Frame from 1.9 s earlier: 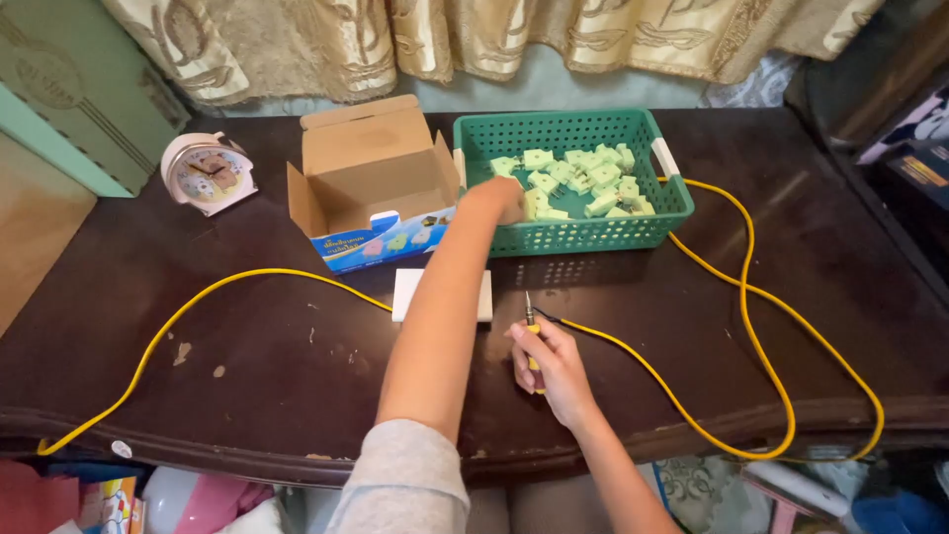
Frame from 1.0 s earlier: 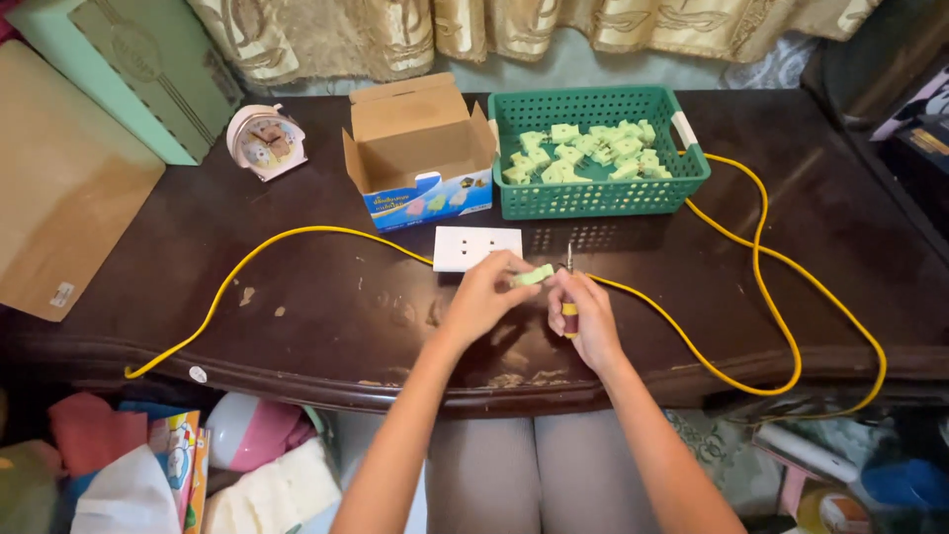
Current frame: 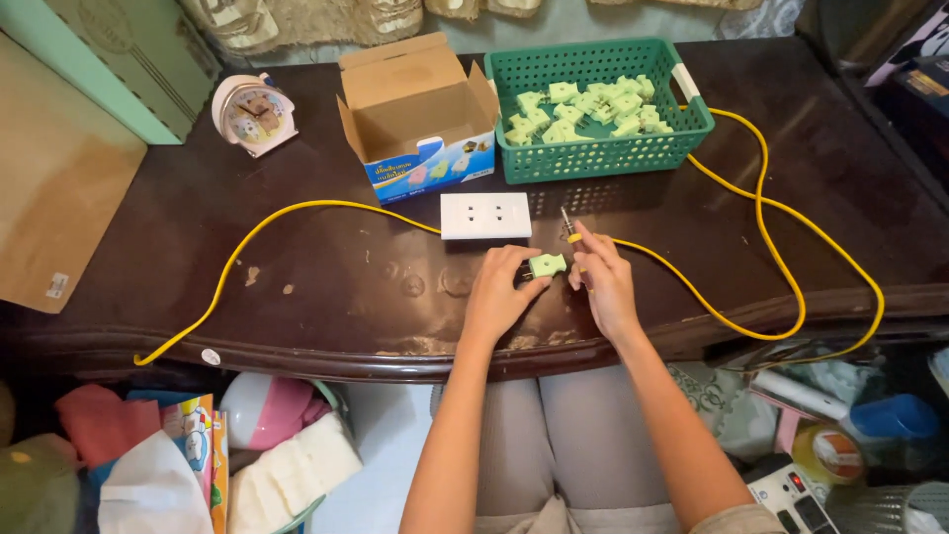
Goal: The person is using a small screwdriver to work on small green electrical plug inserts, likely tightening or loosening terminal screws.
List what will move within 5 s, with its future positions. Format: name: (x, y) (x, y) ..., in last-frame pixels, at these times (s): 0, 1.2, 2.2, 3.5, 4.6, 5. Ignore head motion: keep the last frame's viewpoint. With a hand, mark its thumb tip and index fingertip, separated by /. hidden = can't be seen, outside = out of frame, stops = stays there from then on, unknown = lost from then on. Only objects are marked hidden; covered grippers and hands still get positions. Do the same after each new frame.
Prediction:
yellow and maroon screwdriver: (575, 242) (566, 246) (557, 244) (548, 246) (546, 247) (559, 243)
right hand: (578, 255)/(577, 223) (568, 233)/(574, 217) (557, 230)/(566, 220) (552, 220)/(550, 214) (557, 227)/(544, 223) (575, 218)/(554, 205)

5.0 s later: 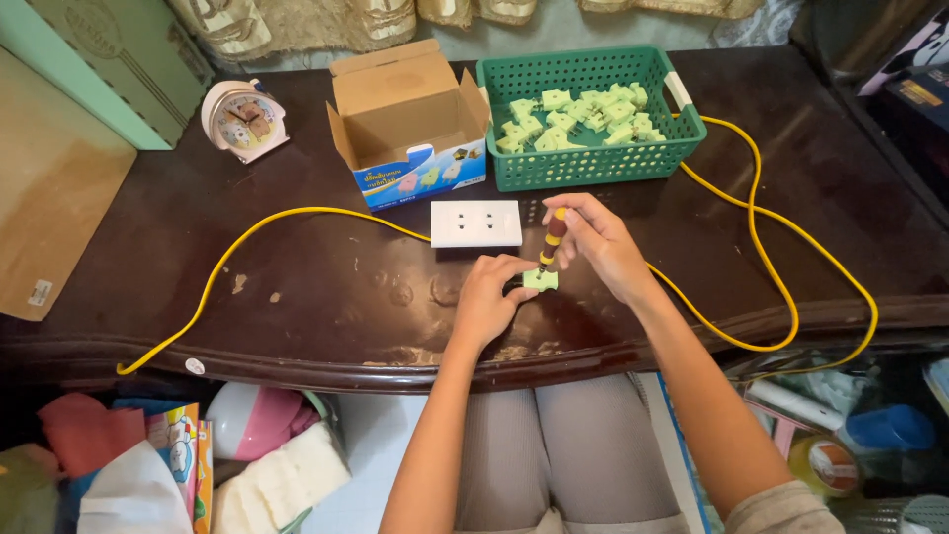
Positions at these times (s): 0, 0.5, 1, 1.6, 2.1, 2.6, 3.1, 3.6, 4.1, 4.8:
left hand: (536, 289)/(538, 268) (536, 290)/(536, 267) (537, 288)/(535, 267) (534, 286)/(531, 262) (536, 289)/(532, 264) (536, 290)/(532, 264) (535, 288)/(530, 261) (534, 291)/(524, 250) stops
right hand: (568, 214)/(546, 200) (549, 224)/(557, 216) (561, 217)/(538, 206) (562, 217)/(539, 202) (559, 213)/(535, 207) (559, 215)/(539, 203) (560, 219)/(540, 203) (560, 218)/(543, 208) (563, 220)/(564, 215) (558, 227)/(543, 212)

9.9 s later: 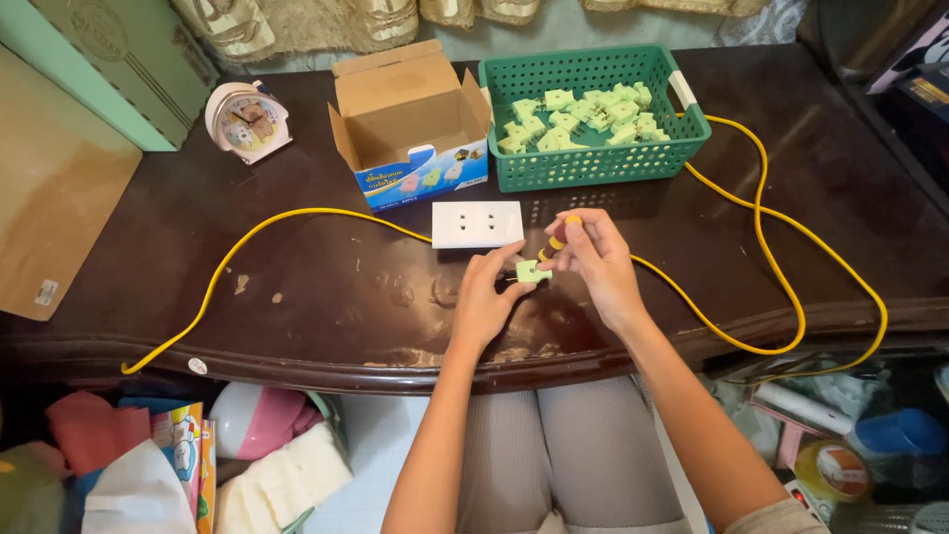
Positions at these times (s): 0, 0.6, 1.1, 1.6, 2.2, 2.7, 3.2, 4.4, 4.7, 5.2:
light green plug body: (532, 271) (532, 271) (532, 272) (532, 272) (532, 274) (530, 273) (531, 273) (533, 291) stops
left hand: (535, 287)/(523, 244) (535, 287)/(522, 245) (535, 288)/(522, 246) (535, 289)/(522, 246) (534, 287)/(526, 260) (533, 286)/(525, 261) (533, 287)/(526, 261) (535, 311)/(526, 269) (533, 300)/(528, 272) (533, 310)/(525, 278)
right hand: (572, 222)/(560, 215) (575, 220)/(560, 211) (560, 232)/(559, 220) (560, 230)/(557, 219) (562, 232)/(558, 214) (551, 237)/(550, 215) (561, 228)/(552, 216) (608, 223)/(594, 223) (607, 229)/(594, 228) (606, 231)/(591, 228)

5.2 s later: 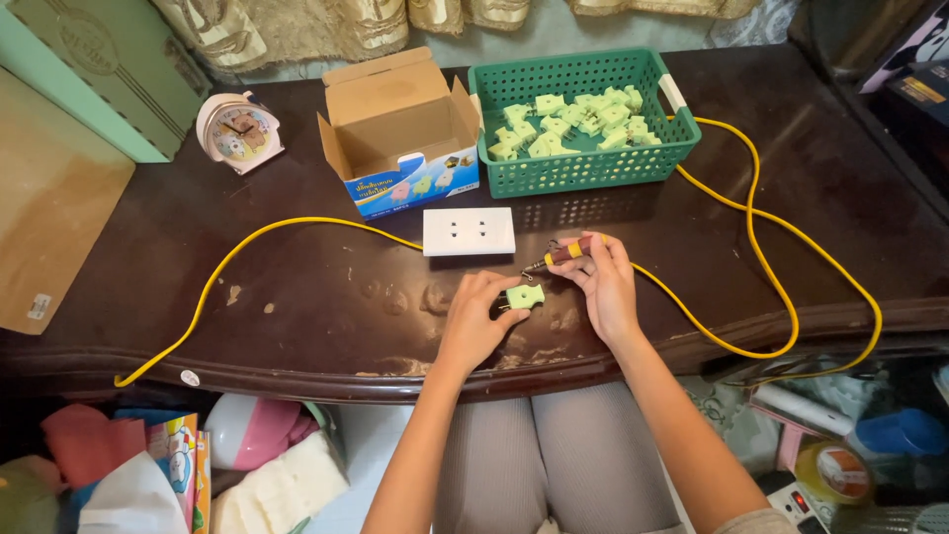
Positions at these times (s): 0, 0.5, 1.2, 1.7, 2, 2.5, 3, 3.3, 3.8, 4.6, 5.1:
left hand: (527, 316)/(519, 284) (525, 314)/(520, 288) (519, 303)/(523, 295) (531, 305)/(526, 292) (531, 299)/(524, 283) (541, 290)/(527, 272) (512, 287)/(510, 286) (508, 289)/(504, 292) (510, 282)/(506, 290) (500, 292)/(500, 296) (497, 274)/(497, 282)
right hand: (599, 235)/(584, 233) (599, 233)/(585, 231) (598, 233)/(584, 231) (598, 233)/(584, 231) (600, 234)/(585, 232) (600, 235)/(587, 234) (570, 264)/(583, 250) (573, 269)/(594, 247) (571, 255)/(564, 250) (571, 254)/(566, 251) (572, 252)/(554, 256)

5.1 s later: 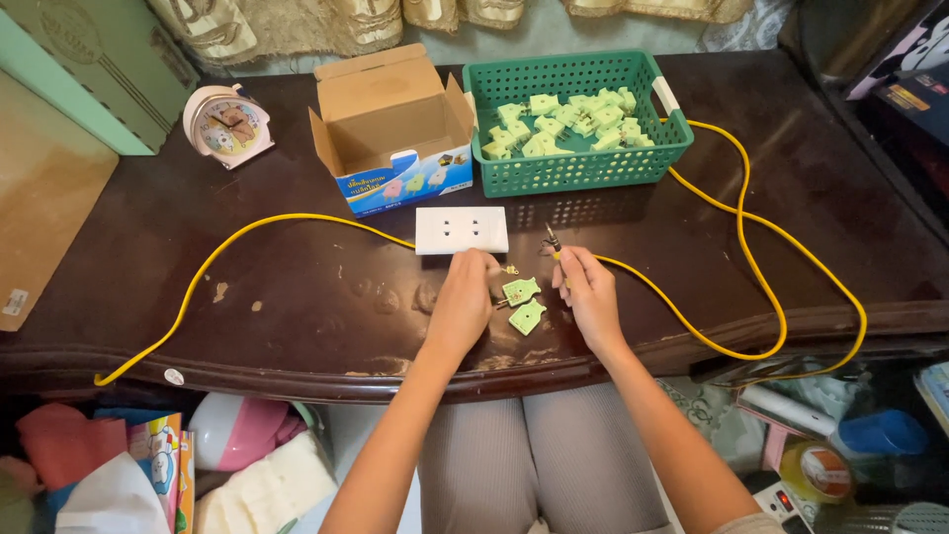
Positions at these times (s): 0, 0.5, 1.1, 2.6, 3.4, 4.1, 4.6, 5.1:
yellow and maroon screwdriver: (559, 255) (540, 271) stops
brass plug prong with terminal: (504, 268) (496, 248) (502, 250) (504, 257) stops
left hand: (492, 272)/(491, 280) (487, 252)/(487, 251) (496, 257)/(495, 245) (506, 269)/(504, 260) stops
right hand: (566, 251)/(548, 254) (526, 276)/(524, 261) (527, 275)/(529, 258) (528, 278)/(538, 266) stops

